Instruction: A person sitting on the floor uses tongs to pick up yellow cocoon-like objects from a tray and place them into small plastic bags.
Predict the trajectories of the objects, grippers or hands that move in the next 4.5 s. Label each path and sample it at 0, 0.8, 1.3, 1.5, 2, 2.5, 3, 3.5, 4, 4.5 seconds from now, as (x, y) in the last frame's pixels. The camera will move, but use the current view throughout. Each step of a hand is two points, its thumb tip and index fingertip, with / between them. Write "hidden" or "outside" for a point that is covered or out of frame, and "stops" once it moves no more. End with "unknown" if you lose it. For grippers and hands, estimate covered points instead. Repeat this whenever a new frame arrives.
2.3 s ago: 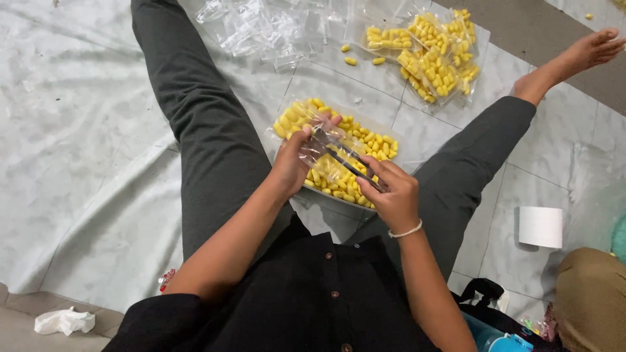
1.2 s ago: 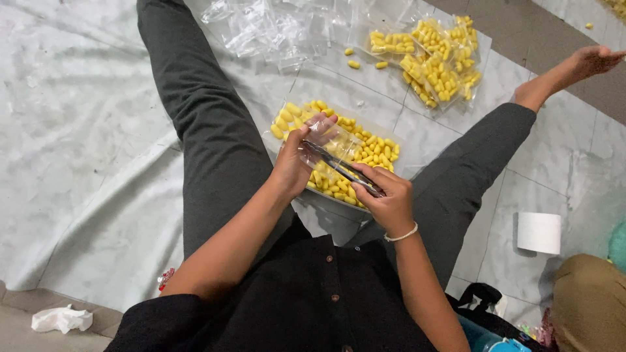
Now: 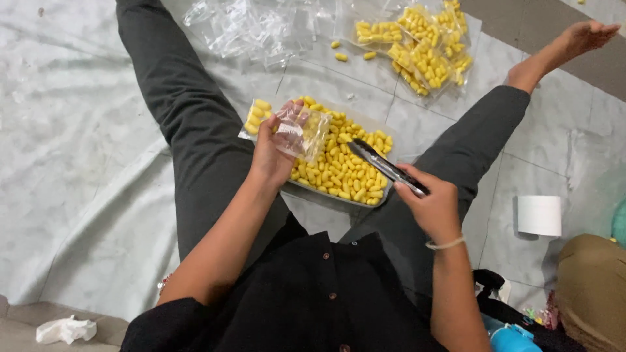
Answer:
metal tongs with black tips: (388, 167) (335, 158) (334, 158) (341, 162) (368, 146) (362, 140) (375, 187) (371, 181) (351, 179) (382, 176)
small clear plastic bag of yellow cocoons: (286, 130) (303, 133) (301, 134) (298, 131) (281, 128) (282, 126) (299, 134) (316, 143) (313, 140) (293, 130)
yellow cocoon: hidden hidden hidden hidden hidden hidden (335, 156) (314, 154) (307, 154) (283, 139)
left hand: (274, 112)/(290, 102) (296, 124)/(316, 110) (290, 123)/(308, 112) (287, 122)/(304, 111) (270, 115)/(286, 102) (271, 114)/(287, 102) (289, 122)/(308, 113) (308, 133)/(329, 126) (308, 133)/(329, 124) (279, 116)/(299, 102)
right hand: (397, 187)/(401, 168) (340, 177)/(346, 157) (339, 175)/(342, 157) (346, 181)/(349, 161) (372, 164)/(377, 145) (370, 156)/(369, 138) (379, 205)/(385, 185) (384, 201)/(384, 177) (359, 196)/(360, 178) (394, 200)/(398, 177)

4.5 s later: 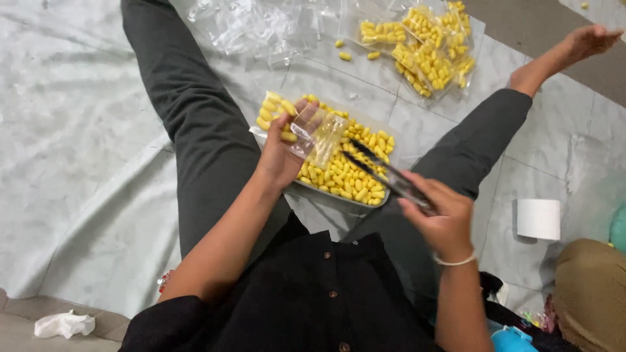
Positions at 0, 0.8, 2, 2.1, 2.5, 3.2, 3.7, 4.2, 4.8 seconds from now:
metal tongs with black tips: (388, 176) (367, 129) (385, 173) (382, 170) (378, 168) (390, 173) (390, 176) (376, 167) (356, 157)
small clear plastic bag of yellow cocoons: (299, 128) (284, 122) (304, 124) (304, 125) (302, 127) (303, 128) (304, 126) (307, 128) (312, 130)
yellow cocoon: (289, 137) (274, 130) (299, 138) (299, 137) (297, 138) (295, 138) (294, 137) (299, 138) (305, 143)
yellow cocoon: hidden (334, 119) (343, 138) (342, 140) (331, 137) (313, 138) stops
left hand: (285, 114)/(305, 101) (269, 104)/(290, 90) (295, 116)/(313, 98) (295, 117)/(313, 99) (292, 115)/(311, 100) (291, 116)/(309, 101) (289, 114)/(308, 100) (296, 116)/(314, 103) (305, 121)/(321, 110)
right hand: (399, 200)/(404, 177) (377, 140)/(375, 126) (390, 192)/(395, 170) (392, 191)/(392, 173) (384, 189)/(390, 164) (400, 191)/(404, 173) (402, 194)/(404, 178) (383, 184)/(388, 162) (369, 172)/(367, 153)

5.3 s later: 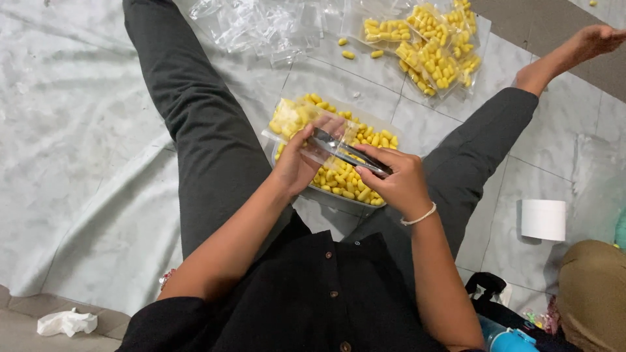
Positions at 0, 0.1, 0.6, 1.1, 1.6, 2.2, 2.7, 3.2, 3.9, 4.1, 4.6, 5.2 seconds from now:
metal tongs with black tips: (352, 154) (350, 153) (409, 144) (368, 139) (387, 175) (398, 176) (401, 172) (392, 174) (396, 177) (396, 178) (374, 172) (372, 173)
small clear plastic bag of yellow cocoons: (309, 130) (305, 129) (286, 120) (293, 125) (294, 126) (304, 127) (305, 127) (309, 128) (307, 129) (311, 128) (324, 135) (319, 132)
yellow cocoon: hidden hidden hidden (342, 116) (340, 144) (350, 145) (356, 139) (348, 143) (348, 143) (348, 145) (332, 134) (323, 135)
left hand: (310, 124)/(328, 116) (306, 121)/(324, 112) (289, 109)/(297, 105) (292, 118)/(306, 105) (295, 124)/(307, 120) (308, 124)/(321, 115) (311, 125)/(322, 116) (316, 128)/(328, 119) (305, 128)/(317, 129) (311, 125)/(322, 126) (333, 138)/(339, 135) (328, 134)/(341, 128)
right hand: (357, 169)/(356, 145) (359, 169)/(358, 146) (421, 161)/(423, 145) (369, 152)/(374, 139) (394, 191)/(398, 171) (407, 191)/(410, 173) (412, 191)/(415, 170) (402, 193)/(406, 178) (407, 195)/(410, 175) (405, 197)/(410, 178) (383, 192)/(387, 172) (382, 190)/(385, 172)

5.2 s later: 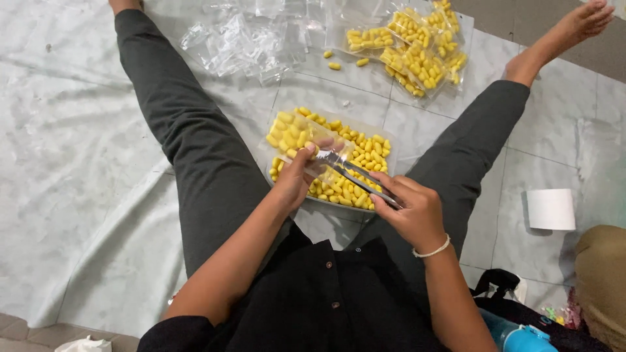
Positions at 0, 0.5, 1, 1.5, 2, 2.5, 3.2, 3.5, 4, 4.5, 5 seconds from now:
metal tongs with black tips: (360, 179) (365, 178) (360, 176) (366, 168) (348, 168) (339, 168) (374, 146) (381, 165) (364, 167) (365, 173) (361, 169)
small clear plastic bag of yellow cocoons: (306, 144) (303, 144) (305, 143) (291, 137) (295, 138) (290, 141) (288, 141) (283, 140) (284, 139) (289, 140) (291, 140)
yellow cocoon: hidden hidden hidden hidden hidden hidden (349, 131) (345, 134) (330, 136) (311, 158) (303, 154)
left hand: (314, 145)/(327, 138) (312, 142)/(328, 134) (317, 146)/(326, 136) (298, 135)/(318, 124) (305, 139)/(318, 127) (300, 135)/(311, 133) (296, 136)/(309, 134) (289, 135)/(304, 132) (294, 133)/(309, 127) (296, 137)/(315, 129) (299, 140)/(316, 133)
right hand: (371, 195)/(372, 177) (374, 195)/(376, 176) (366, 190)/(366, 170) (375, 185)/(377, 167) (357, 185)/(358, 167) (348, 188)/(349, 167) (384, 156)/(384, 145) (395, 185)/(396, 168) (375, 185)/(375, 169) (375, 189)/(376, 169) (371, 181)/(365, 160)

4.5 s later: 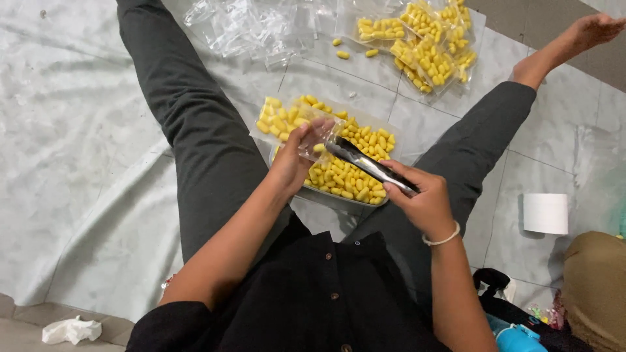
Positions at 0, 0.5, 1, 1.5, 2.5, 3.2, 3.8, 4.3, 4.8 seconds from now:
metal tongs with black tips: (373, 166) (370, 162) (373, 155) (354, 149) (362, 154) (358, 158) (349, 152) (345, 155) (350, 161)
yellow cocoon: (319, 148) (310, 144) (319, 133) (314, 114) hidden hidden hidden hidden hidden
left hand: (305, 125)/(324, 118) (307, 128)/(325, 122) (302, 124)/(321, 117) (309, 129)/(308, 120) (305, 121)/(318, 115) (294, 118)/(295, 123) (298, 117)/(304, 120) (305, 125)/(306, 120) (308, 121)/(313, 116)
right hand: (382, 184)/(384, 163) (379, 175)/(375, 153) (379, 168)/(378, 147) (361, 168)/(363, 149) (374, 173)/(373, 149) (364, 177)/(365, 155) (359, 171)/(359, 149) (354, 173)/(357, 154) (358, 177)/(359, 159)

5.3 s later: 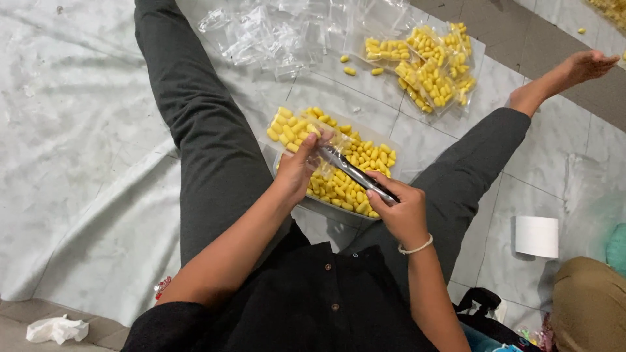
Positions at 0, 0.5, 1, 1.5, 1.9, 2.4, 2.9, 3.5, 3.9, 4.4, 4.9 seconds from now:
metal tongs with black tips: (359, 175) (351, 169) (354, 167) (390, 172) (379, 155) (373, 182) (345, 194) (335, 179) (328, 181) (369, 195) (357, 182)
small clear plastic bag of yellow cocoons: (307, 138) (304, 138) (308, 137) (295, 135) (298, 137) (298, 138) (288, 136) (302, 135) (301, 135) (291, 135) (304, 135)
yellow cocoon: hidden hidden hidden hidden (353, 138) (336, 151) (283, 143) (299, 148) (297, 146) hidden hidden
yellow cocoon: hidden hidden hidden hidden hidden hidden hidden hidden hidden (329, 158) (316, 151)
left hand: (316, 132)/(321, 130) (314, 131)/(315, 129) (322, 137)/(321, 129) (312, 131)/(317, 129) (308, 137)/(313, 139) (297, 127)/(308, 123) (281, 127)/(297, 117) (298, 130)/(309, 124) (296, 122)/(306, 119) (280, 123)/(305, 114) (297, 125)/(319, 118)
right hand: (367, 193)/(369, 175) (357, 187)/(359, 171) (360, 187)/(362, 170) (398, 192)/(402, 175) (387, 170)/(388, 156) (384, 207)/(389, 189) (353, 215)/(359, 196) (345, 200)/(346, 175) (338, 204)/(339, 176) (378, 216)/(381, 192) (366, 202)/(368, 179)

